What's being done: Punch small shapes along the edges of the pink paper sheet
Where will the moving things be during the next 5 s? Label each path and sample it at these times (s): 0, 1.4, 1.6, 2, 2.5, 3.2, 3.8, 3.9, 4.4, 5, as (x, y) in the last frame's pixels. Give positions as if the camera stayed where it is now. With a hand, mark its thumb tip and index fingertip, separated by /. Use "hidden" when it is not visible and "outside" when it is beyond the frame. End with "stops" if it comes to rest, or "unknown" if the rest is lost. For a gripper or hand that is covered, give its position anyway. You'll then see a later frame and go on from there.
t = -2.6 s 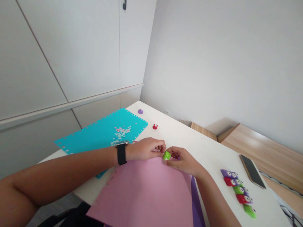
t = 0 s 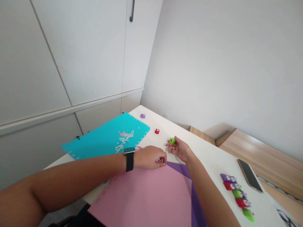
green craft punch: (172, 141) (161, 131) stops
green craft punch: (249, 215) (249, 215) (249, 215) (251, 213) (185, 164) (172, 160) stops
left hand: (164, 166)/(165, 165) (165, 162)/(165, 163) (166, 161)/(165, 162) (167, 161)/(166, 162) (166, 162)/(166, 163) (165, 160)/(166, 161) (166, 159)/(166, 160) (166, 160)/(166, 161) (168, 160)/(167, 161) (167, 158)/(167, 159)
right hand: (174, 136)/(170, 142) (247, 203)/(246, 203) (246, 208)/(246, 206) (245, 211)/(244, 206) (186, 170)/(181, 163) (178, 165)/(169, 158) (169, 168)/(168, 158) (169, 168)/(168, 160) (169, 168)/(169, 163) (169, 165)/(169, 163)

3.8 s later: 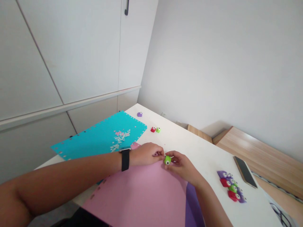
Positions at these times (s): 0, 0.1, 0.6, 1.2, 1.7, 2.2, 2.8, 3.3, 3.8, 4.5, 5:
green craft punch: (168, 160) (168, 160) (168, 160) (168, 159) (177, 149) (170, 136) (166, 136) stops
red craft punch: (233, 196) (233, 196) (233, 196) (233, 196) (233, 196) (233, 196) (232, 194) (232, 193) (202, 188) (194, 166) (170, 157)
right hand: (166, 167)/(165, 157) (165, 167)/(165, 158) (166, 167)/(166, 161) (166, 164)/(166, 161) (178, 148)/(176, 145) (169, 136)/(169, 136) (206, 148)/(205, 147) (236, 198)/(236, 195) (212, 186)/(212, 178) (194, 168)/(192, 162) (171, 155)/(169, 155)

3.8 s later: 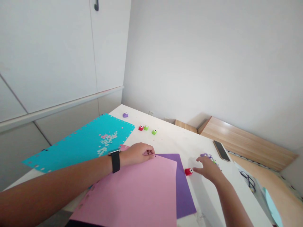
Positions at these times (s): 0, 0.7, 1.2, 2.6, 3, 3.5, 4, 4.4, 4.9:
red craft punch: (189, 172) (181, 154) (159, 150) (159, 151) (158, 151) (156, 153) (156, 155) (155, 156) (157, 156)
right hand: (196, 168)/(196, 162) (180, 155)/(178, 152) (160, 148)/(157, 148) (159, 151)/(156, 149) (157, 152)/(154, 151) (157, 154)/(154, 154) (157, 153)/(154, 154) (157, 155)/(155, 158) (157, 161)/(158, 157)

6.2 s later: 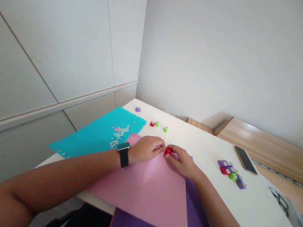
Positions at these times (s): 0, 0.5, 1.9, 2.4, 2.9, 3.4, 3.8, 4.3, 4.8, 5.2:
pink paper sheet: (144, 182) (144, 181) (141, 181) (141, 181) (140, 182) (138, 177) stops
red craft punch: (168, 151) (168, 151) (172, 148) (174, 133) (168, 132) stops
red craft punch: (224, 170) (224, 170) (224, 170) (224, 170) (224, 170) (224, 170) (224, 170) (220, 169) (176, 145) (171, 151)
left hand: (164, 148)/(164, 150) (163, 147)/(163, 148) (163, 155)/(165, 151) (164, 156)/(164, 155) (163, 153)/(167, 152) (166, 154)/(166, 156) (165, 154)/(167, 155) (164, 154)/(166, 155) (162, 153)/(167, 150) (163, 153)/(166, 151)
right hand: (168, 156)/(167, 157) (167, 155)/(166, 156) (174, 144)/(171, 141) (170, 134)/(172, 133) (177, 132)/(179, 126) (241, 178)/(238, 175) (227, 175)/(226, 167) (217, 170)/(214, 165) (175, 149)/(173, 141) (172, 156)/(168, 149)

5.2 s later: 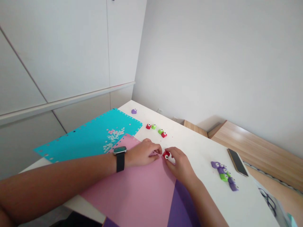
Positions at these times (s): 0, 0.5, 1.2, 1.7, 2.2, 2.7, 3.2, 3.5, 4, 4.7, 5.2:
red craft punch: (167, 155) (165, 157) (165, 157) (165, 158) (166, 157) (166, 156) (166, 155) (166, 158) (172, 156) (169, 138) (168, 139)
right hand: (168, 159)/(164, 152) (167, 162)/(161, 155) (164, 163)/(164, 158) (165, 164)/(164, 161) (164, 161)/(164, 160) (164, 159)/(163, 157) (168, 156)/(164, 151) (163, 163)/(162, 154) (172, 159)/(168, 153) (167, 138)/(169, 135) (164, 156)/(164, 157)

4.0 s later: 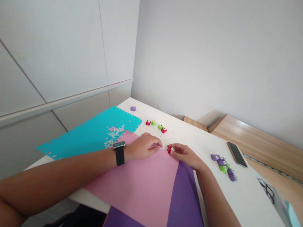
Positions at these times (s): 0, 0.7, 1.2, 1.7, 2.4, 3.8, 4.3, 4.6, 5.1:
red craft punch: (171, 150) (168, 133) stops
right hand: (171, 153)/(168, 147) (167, 133)/(169, 131) (164, 150)/(164, 151) (165, 152)/(165, 152) (166, 151)/(165, 150) (167, 151)/(165, 151) (167, 152)/(165, 151) (167, 151)/(165, 151) (164, 151)/(163, 152)

